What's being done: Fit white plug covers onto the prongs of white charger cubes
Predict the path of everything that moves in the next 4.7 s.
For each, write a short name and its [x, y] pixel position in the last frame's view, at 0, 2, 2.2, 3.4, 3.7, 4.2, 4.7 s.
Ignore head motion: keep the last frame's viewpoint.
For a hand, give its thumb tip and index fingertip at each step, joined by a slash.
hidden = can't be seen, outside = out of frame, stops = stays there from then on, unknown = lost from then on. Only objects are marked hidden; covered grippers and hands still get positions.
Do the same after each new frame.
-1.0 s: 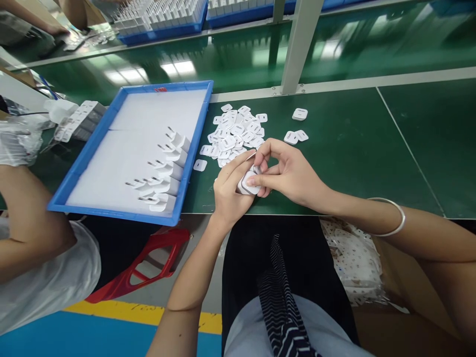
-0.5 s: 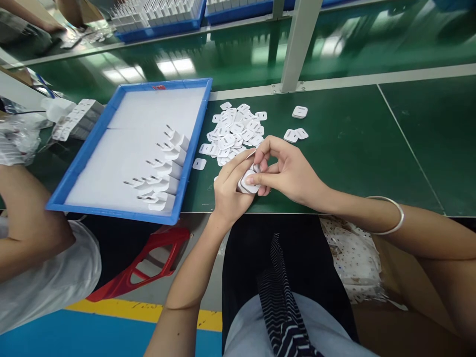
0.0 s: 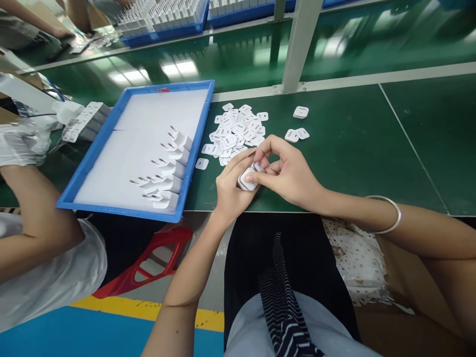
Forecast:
pair of white charger cubes: [248, 179] hidden hidden [179, 117] stops
pair of white charger cubes: hidden outside outside [255, 186] [251, 178] [248, 180] [250, 183]
white square plug cover: hidden hidden hidden [263, 159] [268, 148] [274, 151] [261, 174]
right hand: [246, 178]/[259, 164] outside [475, 84]/outside [263, 167]/[270, 162] [271, 152]/[272, 146] [268, 150]/[263, 150] [259, 171]/[261, 165]

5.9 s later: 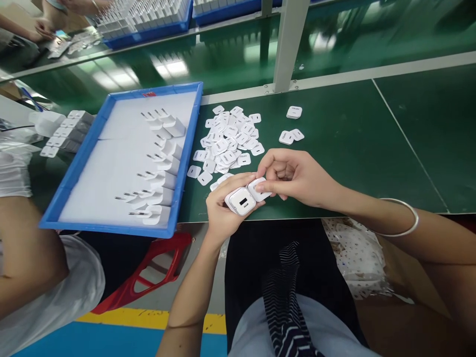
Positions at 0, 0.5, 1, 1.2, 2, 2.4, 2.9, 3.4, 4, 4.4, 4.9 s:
pair of white charger cubes: [249, 196] [247, 198] [237, 191] [223, 183] [225, 183] [232, 184] [240, 187] [244, 190] [243, 192] stops
white square plug cover: [260, 188] [257, 189] [248, 183] [233, 175] [235, 175] [241, 178] [249, 179] hidden hidden hidden hidden
white square plug cover: [257, 149] [257, 149] [257, 149] [257, 149] [259, 155] [260, 159] [263, 161] [254, 181] [253, 183] [254, 181] [247, 191]
left hand: [268, 204]/[260, 180] [267, 204]/[260, 180] [260, 202]/[246, 175] [246, 189]/[227, 165] [247, 188]/[229, 165] [252, 192]/[236, 169] [258, 192]/[247, 170] [264, 194]/[253, 173] [261, 197]/[248, 172] [263, 196]/[253, 176] [265, 197]/[253, 172]
right hand: [254, 190]/[262, 180] [250, 194]/[262, 176] [247, 195]/[249, 177] [262, 152]/[264, 148] [259, 161]/[260, 152] [262, 163]/[259, 156] [261, 150]/[262, 151] [251, 173]/[254, 170] [246, 175]/[256, 172] [253, 177]/[263, 181] [251, 189]/[263, 194]

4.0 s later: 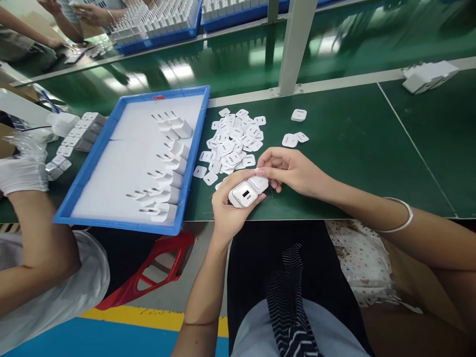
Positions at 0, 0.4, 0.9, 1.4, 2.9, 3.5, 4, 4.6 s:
pair of white charger cubes: [248, 191] [249, 191] [246, 193] [245, 196] [247, 195] [246, 194] [246, 190] [114, 188]
white square plug cover: [259, 182] [260, 180] [253, 189] [252, 194] [253, 195] [251, 193] [245, 191] hidden
left hand: [266, 197]/[253, 172] [267, 196]/[258, 176] [269, 197]/[259, 172] [269, 197]/[261, 175] [268, 195]/[263, 175] [268, 196]/[261, 175] [267, 195]/[255, 173] [135, 198]/[120, 187]
right hand: [251, 175]/[261, 172] [258, 176]/[268, 181] [257, 188]/[268, 193] [255, 192]/[267, 198] [252, 199]/[268, 193] [251, 199]/[265, 192] [256, 202]/[267, 192] [273, 151]/[281, 162]

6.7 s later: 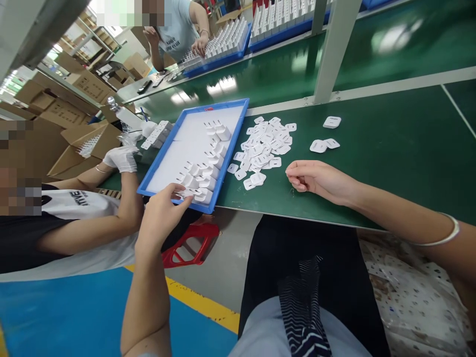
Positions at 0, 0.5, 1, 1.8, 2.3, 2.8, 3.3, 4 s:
pair of white charger cubes: hidden hidden hidden outside outside outside [336, 135] [272, 195]
left hand: [192, 196]/[186, 192] [180, 175]/[167, 163] [194, 180]/[186, 180] [183, 154]/[173, 146] [288, 185]/[289, 176] [286, 184]/[287, 178] [294, 187]/[294, 162] [286, 198]/[287, 180]
right hand: [285, 173]/[295, 178] [284, 172]/[292, 176] [282, 173]/[292, 178] [286, 168]/[294, 172] outside outside [328, 154]/[340, 110] [275, 142]/[271, 139]

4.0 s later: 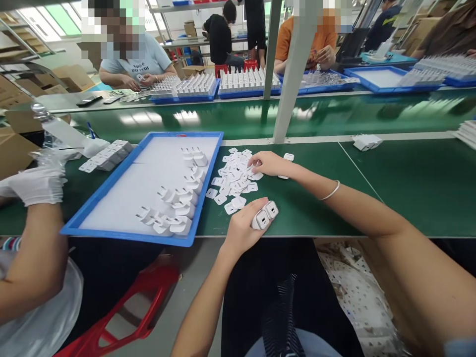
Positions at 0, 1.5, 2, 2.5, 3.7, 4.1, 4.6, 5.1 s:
pair of white charger cubes: [265, 215] [254, 205] [251, 203] [252, 204] [255, 205] [250, 203] [262, 212] [254, 204]
white square plug cover: hidden [262, 186] [257, 196] [257, 198] [258, 201] [253, 198] [267, 211] [258, 201]
white square plug cover: hidden hidden hidden hidden hidden hidden [257, 195] [268, 179]
left hand: [271, 219]/[272, 202] [264, 211]/[257, 197] [260, 209]/[250, 193] [259, 209]/[250, 193] [263, 210]/[255, 194] [260, 209]/[249, 192] [273, 221]/[267, 204] [263, 211]/[255, 195]
right hand: [252, 171]/[248, 168] [264, 186]/[258, 188] [259, 197]/[259, 193] [259, 197]/[257, 193] [258, 202]/[262, 193] [254, 200]/[259, 194] [257, 195]/[265, 196] [265, 178]/[276, 188]

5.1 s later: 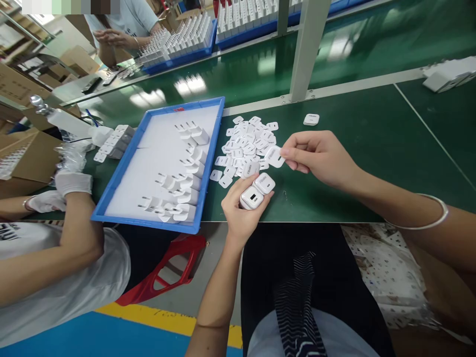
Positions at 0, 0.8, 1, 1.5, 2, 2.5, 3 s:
white square plug cover: [265, 183] [262, 180] [263, 179] [263, 180] [263, 181] [262, 180] [255, 181]
white square plug cover: [276, 157] [256, 197] [256, 196] [256, 197] [257, 198] [255, 197] [243, 196]
left hand: [272, 194]/[261, 176] [266, 190]/[258, 175] [266, 190]/[258, 174] [265, 190]/[259, 175] [265, 190]/[260, 175] [265, 189]/[259, 176] [260, 189]/[247, 175]
right hand: [272, 156]/[288, 168] [255, 197]/[274, 206] [256, 197]/[274, 205] [258, 197]/[277, 205] [256, 199]/[276, 205] [252, 196]/[280, 203] [257, 225]/[243, 194]

